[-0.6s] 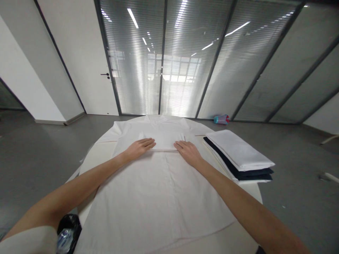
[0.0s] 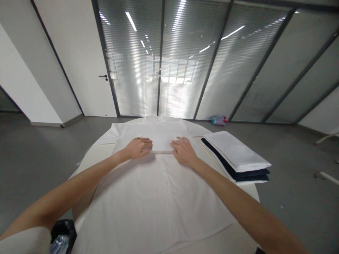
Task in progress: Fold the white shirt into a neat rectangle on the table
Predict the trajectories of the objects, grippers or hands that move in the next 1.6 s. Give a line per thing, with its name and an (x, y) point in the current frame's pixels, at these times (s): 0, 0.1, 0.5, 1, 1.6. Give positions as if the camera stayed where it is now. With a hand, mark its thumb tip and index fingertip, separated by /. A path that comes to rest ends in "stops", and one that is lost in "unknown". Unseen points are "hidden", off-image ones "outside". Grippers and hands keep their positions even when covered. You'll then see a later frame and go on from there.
left hand: (148, 147)/(154, 144) (153, 139)/(157, 135) (151, 141)/(148, 132) (146, 139)/(140, 134) (142, 145)/(146, 129)
right hand: (173, 147)/(168, 142) (163, 138)/(160, 133) (161, 139)/(166, 133) (170, 133)/(174, 132) (177, 135)/(179, 127)

